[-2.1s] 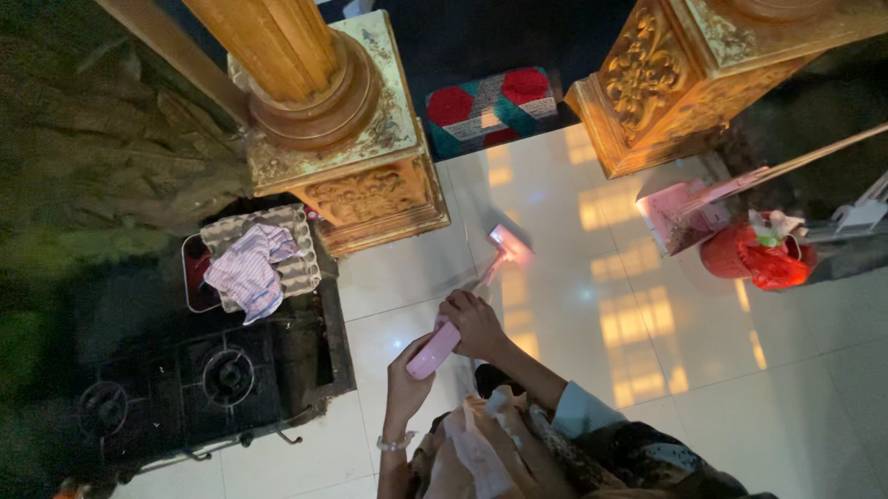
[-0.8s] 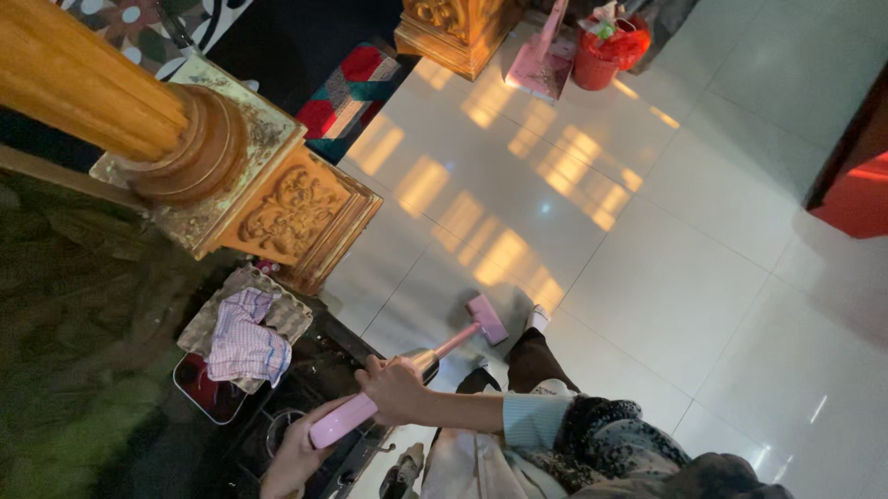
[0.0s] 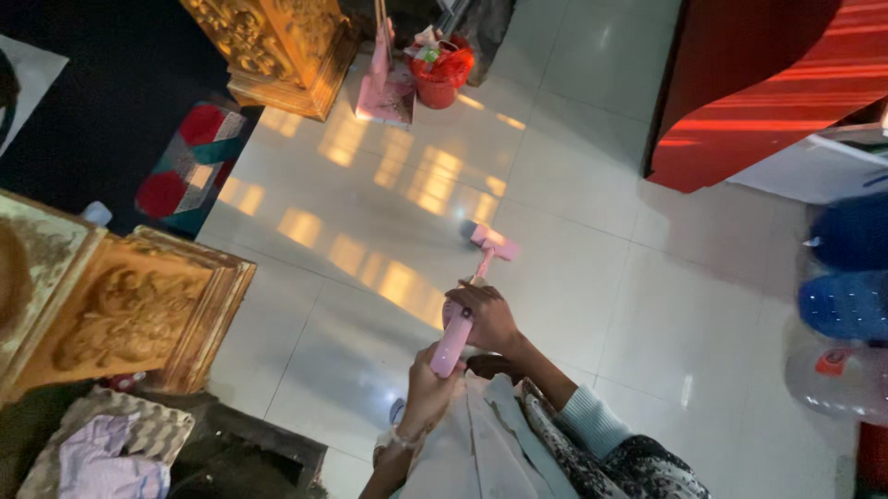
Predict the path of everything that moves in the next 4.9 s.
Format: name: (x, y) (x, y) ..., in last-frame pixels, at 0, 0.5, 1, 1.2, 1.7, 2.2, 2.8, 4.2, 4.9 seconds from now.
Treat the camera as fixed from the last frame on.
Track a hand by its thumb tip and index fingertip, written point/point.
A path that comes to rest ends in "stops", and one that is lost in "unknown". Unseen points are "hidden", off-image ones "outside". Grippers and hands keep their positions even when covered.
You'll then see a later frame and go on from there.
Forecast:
pink stick vacuum cleaner: (465, 301) (563, 229) (567, 125) (560, 77) (567, 30) outside (585, 39) (647, 214) (544, 168)
left hand: (458, 367)/(458, 353) (595, 297)/(580, 262) (616, 156)/(585, 145) (617, 98)/(587, 64) (615, 71)/(608, 20) (615, 32)/outside (620, 78)/(611, 37) (719, 197)/(719, 191) (614, 147)/(613, 147)
right hand: (453, 324)/(449, 296) (563, 239)/(566, 222) (567, 142)/(562, 126) (560, 96)/(555, 84) (563, 46)/(562, 30) outside (578, 80)/(568, 50) (636, 228)/(616, 219) (547, 191)/(528, 183)

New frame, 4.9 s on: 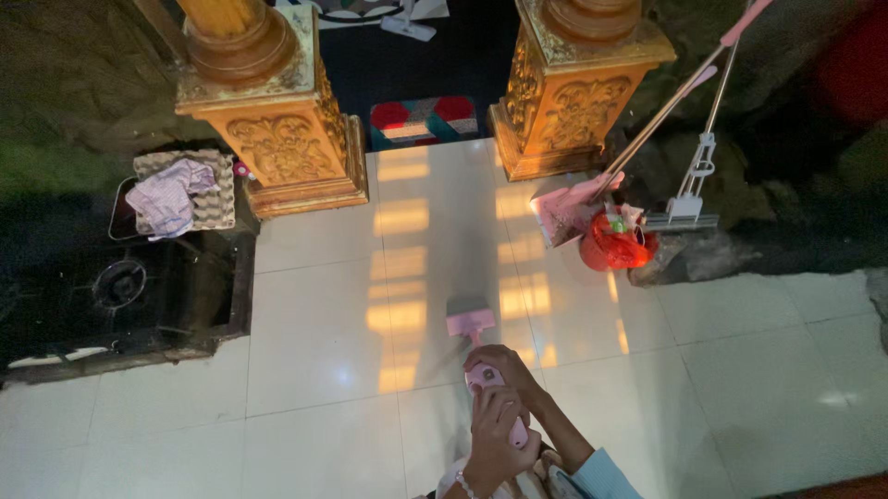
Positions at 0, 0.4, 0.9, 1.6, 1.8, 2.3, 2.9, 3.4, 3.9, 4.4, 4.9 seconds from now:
pink stick vacuum cleaner: (483, 373) (497, 296) (477, 255) (438, 200) (440, 200) (436, 179) (439, 178) (388, 199) (400, 207) (430, 241) (455, 297)
left hand: (527, 426)/(522, 422) (545, 337)/(541, 330) (513, 300)/(511, 287) (459, 209)/(454, 201) (461, 211)/(455, 199) (455, 174)/(450, 162) (462, 182)/(457, 166) (402, 207)/(395, 198) (411, 207)/(404, 197) (450, 246)/(443, 236) (485, 345)/(482, 342)
right hand: (474, 389)/(473, 368) (489, 313)/(486, 293) (470, 271)/(468, 252) (434, 204)/(429, 201) (435, 203)/(429, 202) (439, 183)/(436, 174) (441, 190)/(436, 185) (383, 196)/(382, 192) (393, 198)/(390, 200) (424, 234)/(420, 228) (447, 309)/(448, 293)

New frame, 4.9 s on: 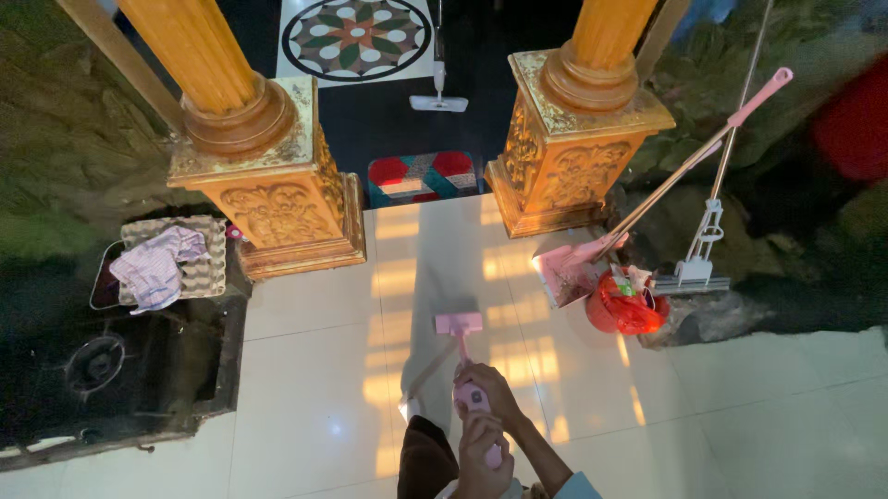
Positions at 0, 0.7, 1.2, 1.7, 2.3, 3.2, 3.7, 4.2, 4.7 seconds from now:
pink stick vacuum cleaner: (469, 391) (466, 483) outside outside outside (527, 485) (534, 480) (511, 445) (489, 447)
left hand: (504, 451)/(500, 448) outside outside outside outside outside outside (554, 443)/(544, 449) (542, 442)/(530, 447)
right hand: (460, 402)/(461, 384) (454, 493)/(461, 470) outside outside outside (515, 497)/(513, 477) (524, 484)/(516, 463) (501, 434)/(489, 422) (486, 423)/(474, 417)

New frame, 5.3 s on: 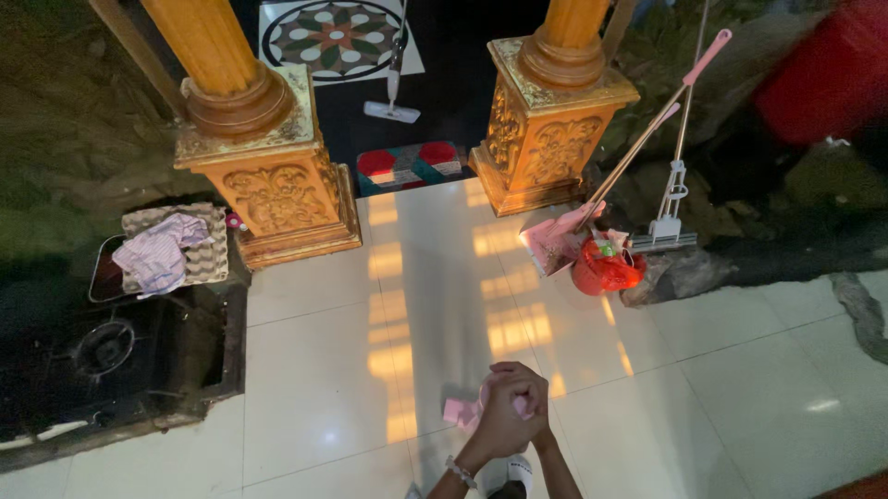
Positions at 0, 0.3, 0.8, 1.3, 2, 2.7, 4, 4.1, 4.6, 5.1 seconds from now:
pink stick vacuum cleaner: (493, 402) (504, 430) outside outside outside (464, 479) (419, 269) (421, 269) (419, 311) (415, 357)
left hand: (541, 415)/(524, 409) (542, 487)/(535, 471) outside outside outside outside (405, 237)/(420, 251) (408, 239)/(420, 252) (420, 299)/(425, 297) (467, 451)/(457, 405)
right hand: (507, 391)/(499, 374) (535, 424)/(533, 404) outside/(522, 498) outside outside (457, 495)/(454, 484) (397, 269)/(401, 246) (399, 271)/(397, 247) (401, 298)/(396, 293) (404, 358)/(403, 346)

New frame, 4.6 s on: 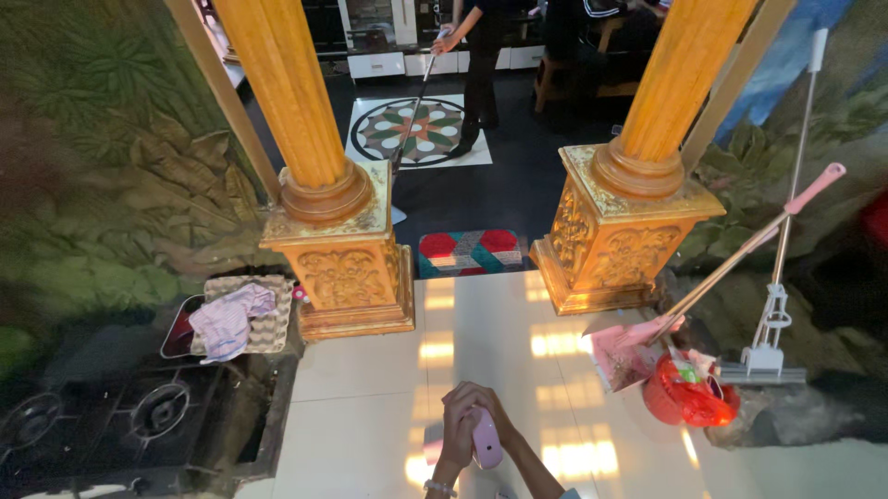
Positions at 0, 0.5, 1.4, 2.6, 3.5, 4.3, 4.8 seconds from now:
pink stick vacuum cleaner: (476, 427) (466, 478) outside outside outside (459, 459) (430, 436)
left hand: (480, 416)/(483, 412) outside outside outside outside (459, 445)/(472, 421) (426, 408)/(443, 395)
right hand: (457, 408)/(451, 400) (454, 478)/(453, 462) outside outside outside (448, 463)/(444, 448) (423, 449)/(424, 432)

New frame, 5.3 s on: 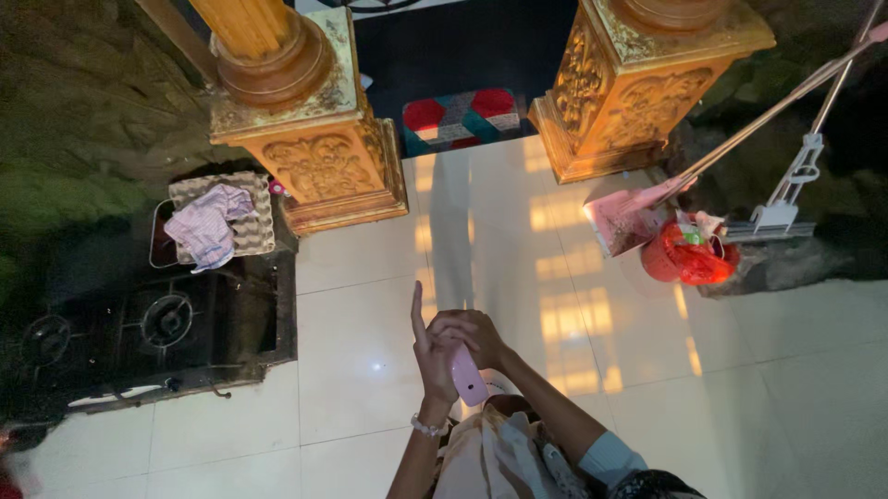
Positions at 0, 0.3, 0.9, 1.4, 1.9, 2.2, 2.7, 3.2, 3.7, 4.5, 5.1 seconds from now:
pink stick vacuum cleaner: (463, 365) (450, 380) (409, 476) outside outside outside outside outside outside outside outside
left hand: (455, 334)/(445, 296) (437, 348)/(441, 312) outside/(405, 429) outside outside outside outside outside outside outside outside
right hand: (442, 351)/(438, 334) (436, 361)/(435, 341) (404, 458)/(409, 432) (459, 498)/(457, 476) outside outside outside outside outside outside outside

